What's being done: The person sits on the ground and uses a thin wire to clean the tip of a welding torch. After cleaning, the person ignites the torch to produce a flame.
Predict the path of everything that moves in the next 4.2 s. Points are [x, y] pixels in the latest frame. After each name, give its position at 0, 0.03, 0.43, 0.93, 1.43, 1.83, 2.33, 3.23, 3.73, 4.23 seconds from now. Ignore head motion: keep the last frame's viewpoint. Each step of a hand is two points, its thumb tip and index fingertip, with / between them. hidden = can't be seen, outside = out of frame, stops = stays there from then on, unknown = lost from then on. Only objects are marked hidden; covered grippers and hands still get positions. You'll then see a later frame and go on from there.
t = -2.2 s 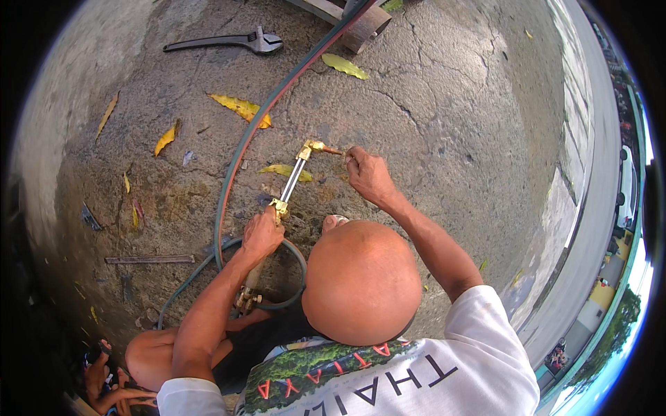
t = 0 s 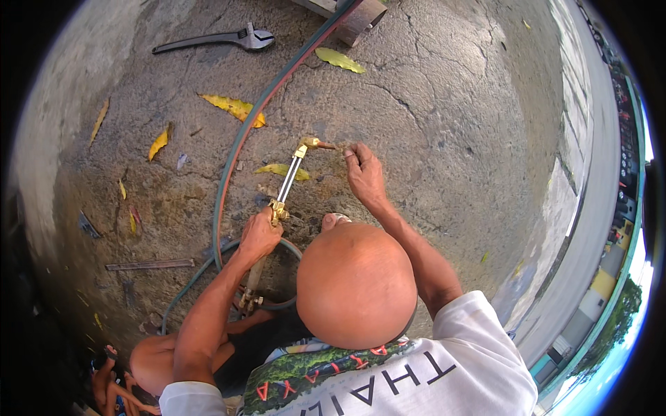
brass cutting torch: [278, 209] [277, 209] [267, 195] [244, 182] [241, 183] [241, 182] [240, 182] [237, 182] [237, 180] [227, 177]
wire tip cleaner set: [349, 152] [348, 152] [353, 142] [335, 97] [320, 92] [316, 91] [311, 94] [325, 97] stops
left hand: [278, 225]/[272, 218] [278, 225]/[271, 217] [273, 216]/[270, 204] [258, 204]/[252, 192] [255, 203]/[250, 191] [257, 203]/[249, 195] [254, 203]/[247, 194] [251, 200]/[244, 194] [248, 199]/[241, 190] [234, 194]/[223, 187]
right hand: [349, 152]/[349, 151] [348, 152]/[350, 150] [348, 144]/[350, 138] [318, 95]/[318, 92] [303, 95]/[308, 82] [302, 90]/[305, 81] [298, 93]/[305, 83] [316, 94]/[316, 89] [318, 95]/[317, 90] [323, 97]/[319, 91]

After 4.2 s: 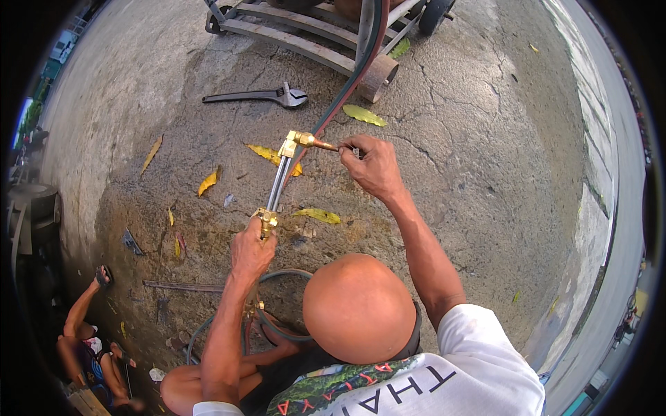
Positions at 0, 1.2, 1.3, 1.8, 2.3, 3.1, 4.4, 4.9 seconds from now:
brass cutting torch: [267, 218] [261, 220] [261, 221] [262, 221] [262, 219] [89, 136] [105, 219] [105, 221]
wire tip cleaner set: [353, 152] [346, 155] [346, 156] [344, 153] [344, 147] hidden [68, 117] [63, 129]
left hand: [272, 234]/[263, 227] [266, 233]/[255, 233] [268, 234]/[256, 233] [269, 234]/[259, 231] [271, 233]/[260, 231] [112, 137]/[106, 135] [124, 221]/[120, 216] [125, 227]/[121, 221]
right hand: [346, 152]/[344, 147] [336, 155]/[336, 152] [335, 157]/[334, 154] [332, 153]/[335, 150] [327, 146]/[333, 142] unknown

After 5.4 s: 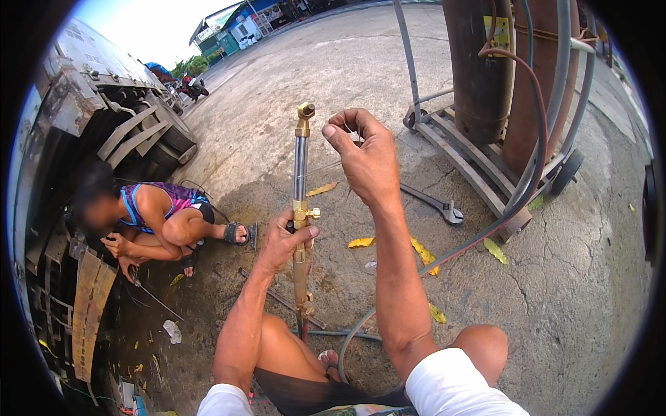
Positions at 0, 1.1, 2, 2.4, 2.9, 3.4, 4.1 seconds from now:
brass cutting torch: [300, 211] [303, 209] [307, 209] stops
wire tip cleaner set: [349, 137] [361, 152] [365, 161] [369, 157] [368, 161] [378, 159] [382, 134]
left hand: [315, 229]/[310, 223] [319, 224]/[314, 218] [322, 225]/[317, 218] [323, 224]/[318, 217] [325, 224]/[321, 215] [327, 224]/[324, 215] [326, 225]/[320, 220]
right hand: [325, 130]/[328, 128] [343, 138]/[350, 137] [368, 158]/[354, 132] [378, 170]/[361, 119] [373, 165]/[360, 138] [370, 139]/[363, 124] [370, 124]/[368, 116]

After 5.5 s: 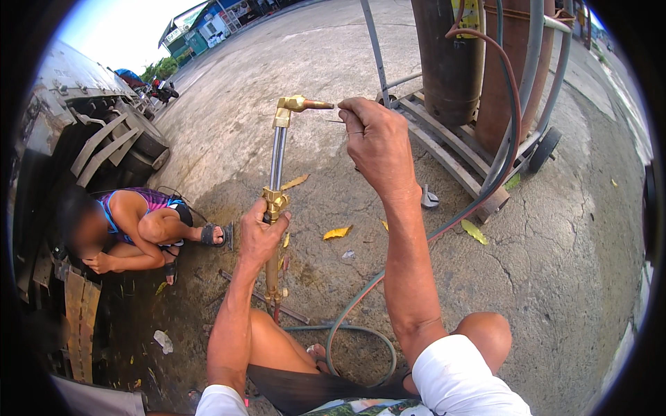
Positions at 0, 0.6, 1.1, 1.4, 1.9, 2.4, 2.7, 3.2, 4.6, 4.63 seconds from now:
brass cutting torch: [275, 200] [271, 202] [270, 204] [265, 203] [267, 202] [274, 204] [269, 205] [272, 206] [292, 196] [292, 196]
wire tip cleaner set: [346, 120] [351, 129] [355, 135] [379, 154] [371, 139] [365, 162] [366, 157] [353, 144] [384, 130] [384, 130]
left hand: [287, 214]/[276, 213] [280, 215]/[271, 212] [275, 218]/[267, 211] [269, 218]/[258, 213] [271, 217]/[261, 211] [278, 217]/[271, 214] [276, 216]/[268, 214] [276, 217]/[268, 215] [290, 218]/[282, 211] [289, 218]/[281, 211]
right hand: [345, 112]/[345, 106] [350, 115]/[356, 115] [354, 123]/[361, 125] [359, 131]/[357, 138] [356, 131]/[361, 138] [356, 124]/[357, 128] [348, 126]/[347, 133] [355, 132]/[360, 133] [375, 121]/[377, 126] [376, 121]/[378, 127]

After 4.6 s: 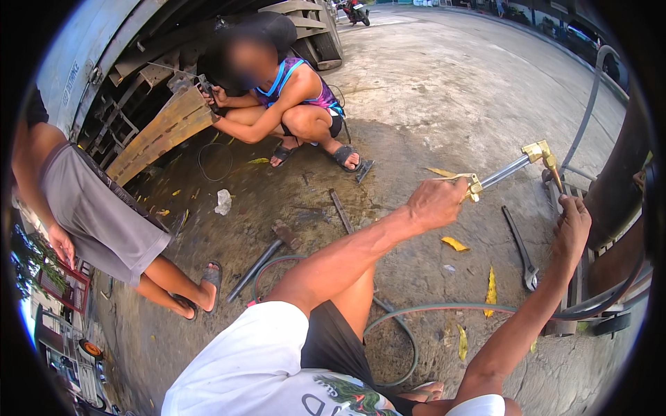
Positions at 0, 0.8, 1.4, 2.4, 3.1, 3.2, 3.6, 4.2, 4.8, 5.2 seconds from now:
brass cutting torch: [472, 188] [467, 183] [450, 182] [446, 180] [447, 180] [447, 182] [447, 178] [449, 179] [449, 180] [444, 171]
wire tip cleaner set: [564, 205] [561, 197] [549, 194] [538, 216] [552, 202] [550, 202] [547, 187] [550, 192] [548, 187] [533, 215]
left hand: [456, 202]/[455, 191] [450, 198]/[452, 185] [444, 196]/[440, 188] [442, 193]/[439, 182] [441, 195]/[436, 185] [440, 196]/[436, 185] [443, 195]/[438, 184] [444, 194]/[440, 185] [443, 195]/[437, 187] [436, 183]/[434, 171]
right hand: [564, 193]/[563, 198] [558, 187]/[559, 192] [547, 191]/[547, 186] [549, 184]/[542, 185] [548, 195]/[549, 192] [548, 195]/[549, 193] [548, 182]/[545, 185] [549, 182]/[546, 181] [547, 181]/[549, 180] [546, 186]/[539, 186]

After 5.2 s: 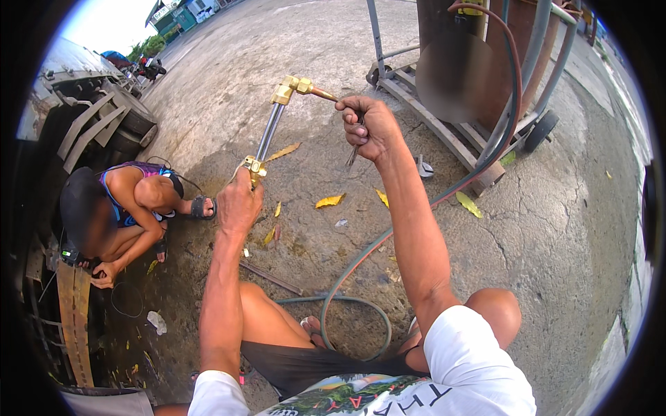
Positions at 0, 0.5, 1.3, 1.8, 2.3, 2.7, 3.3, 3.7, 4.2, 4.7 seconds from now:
brass cutting torch: [255, 168] [260, 176] [256, 169] [263, 177] [252, 175] [266, 177] [286, 192] [278, 197] [253, 202] [259, 202]
wire tip cleaner set: [356, 132] [343, 110] [340, 154] [343, 143] [331, 128] [344, 146] [311, 152] [293, 171] [275, 181] [272, 158]
left hand: [258, 183]/[246, 177] [265, 189]/[257, 184] [258, 180]/[251, 173] [267, 191]/[260, 184] [253, 186]/[248, 181] [270, 190]/[269, 182] [298, 198]/[288, 199] [283, 165]/[269, 145] [236, 149]/[229, 149] [251, 154]/[242, 152]
right hand: [347, 98]/[340, 105] [338, 110]/[341, 107] [342, 105]/[328, 106] [342, 121]/[344, 121] [329, 125]/[332, 124] [332, 110]/[325, 114] [304, 148]/[295, 156] [285, 156]/[279, 166] [268, 157]/[259, 165] [267, 159]/[270, 160]

